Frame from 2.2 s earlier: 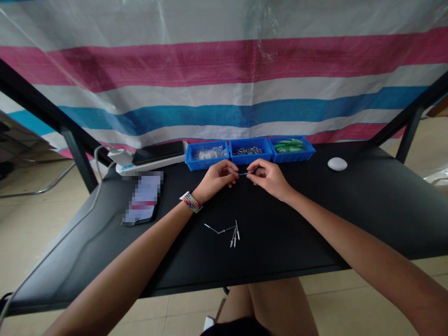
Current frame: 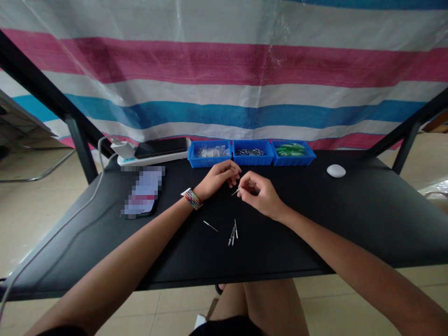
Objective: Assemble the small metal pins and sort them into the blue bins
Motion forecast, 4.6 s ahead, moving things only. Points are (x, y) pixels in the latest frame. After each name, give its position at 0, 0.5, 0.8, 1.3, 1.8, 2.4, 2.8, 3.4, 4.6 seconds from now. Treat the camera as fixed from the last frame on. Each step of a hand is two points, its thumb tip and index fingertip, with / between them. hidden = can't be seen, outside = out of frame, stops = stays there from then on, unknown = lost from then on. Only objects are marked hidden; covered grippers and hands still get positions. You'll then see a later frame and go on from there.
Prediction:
small metal pin: (237, 191) (243, 174) (245, 171) (242, 171) (244, 172) (243, 175) (244, 174) (260, 155) hidden
small metal pin: (236, 230) (236, 230) (236, 230) (236, 230) (236, 230) (236, 230) (236, 230) (236, 230) (236, 204)
right hand: (239, 193)/(242, 191) (247, 174)/(251, 173) (252, 166)/(252, 175) (247, 171)/(250, 175) (250, 169)/(251, 174) (245, 175)/(249, 176) (247, 173)/(250, 174) (260, 157)/(263, 157) (244, 204)/(243, 205)

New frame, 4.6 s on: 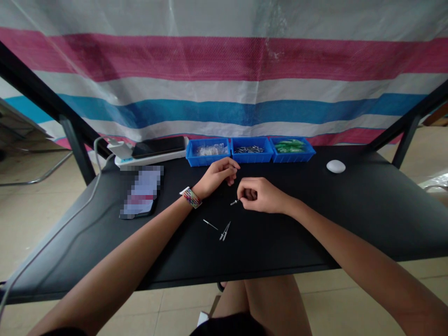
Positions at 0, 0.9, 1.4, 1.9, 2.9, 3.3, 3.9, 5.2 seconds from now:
small metal pin: (235, 202) (244, 171) (243, 171) (244, 171) (244, 170) (244, 169) hidden hidden
small metal pin: (223, 233) (223, 233) (223, 233) (223, 233) (223, 233) (223, 233) (223, 233) (235, 181)
right hand: (244, 202)/(243, 203) (249, 166)/(253, 178) (249, 170)/(249, 178) (250, 167)/(250, 178) (250, 169)/(250, 170) (251, 169)/(254, 170) (254, 174)/(249, 177) (239, 184)/(239, 182)

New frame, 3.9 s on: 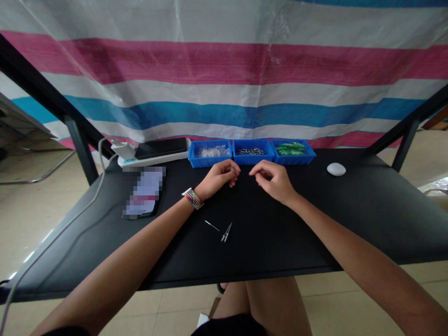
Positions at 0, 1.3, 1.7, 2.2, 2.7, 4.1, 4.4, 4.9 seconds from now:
small metal pin: (225, 234) (239, 184) (242, 174) (244, 175) (244, 173) (244, 172) (246, 172) (249, 168)
right hand: (255, 176)/(251, 178) (241, 186)/(241, 184) (244, 175)/(246, 176) (250, 169)/(251, 178) (247, 172)/(250, 177) (247, 174)/(250, 174) (253, 167)/(254, 173) (253, 167)/(257, 169)

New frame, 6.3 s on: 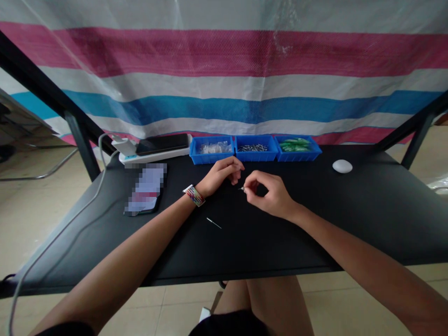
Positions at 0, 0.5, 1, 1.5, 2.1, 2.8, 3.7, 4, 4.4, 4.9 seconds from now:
small metal pin: (242, 189) (246, 170) (249, 169) (246, 168) (248, 170) (248, 168) (268, 139) hidden hidden hidden
small metal pin: (214, 223) (214, 223) (214, 223) (214, 223) (214, 223) (214, 223) (214, 223) (214, 223) (213, 217) (245, 199)
left hand: (241, 167)/(243, 170) (244, 168)/(240, 176) (248, 174)/(239, 171) (242, 165)/(239, 173) (246, 173)/(239, 171) (245, 169)/(240, 172) (242, 168)/(241, 165) stops
right hand: (246, 190)/(247, 192) (251, 172)/(254, 170) (253, 165)/(254, 174) (249, 170)/(253, 172) (252, 165)/(253, 174) (250, 170)/(253, 167) (275, 145)/(272, 145) (249, 178)/(242, 179) (218, 232)/(206, 225) (245, 191)/(234, 195)

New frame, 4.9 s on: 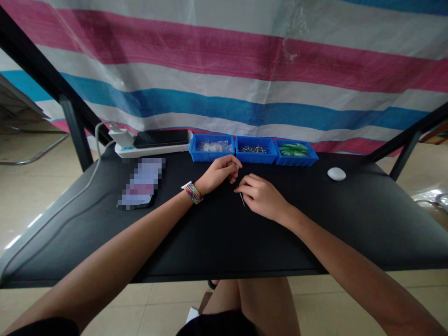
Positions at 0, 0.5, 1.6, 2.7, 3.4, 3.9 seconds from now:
small metal pin: (242, 199) (238, 186) (246, 170) (245, 170) (246, 171) (265, 143)
right hand: (243, 191)/(232, 195) (246, 186)/(245, 189) (250, 171)/(253, 172) (250, 171)/(253, 173) (250, 172)/(253, 173) (270, 153)/(266, 146)

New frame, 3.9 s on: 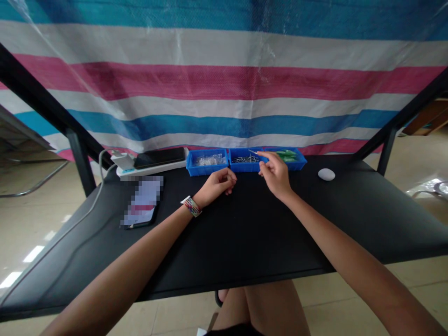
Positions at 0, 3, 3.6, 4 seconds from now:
blue bin of clear plastic parts: (208, 161) (210, 165) (248, 202) (244, 197)
left hand: (236, 183)/(235, 181) (215, 174)/(214, 168) (250, 194)/(252, 187) (230, 195)/(239, 174)

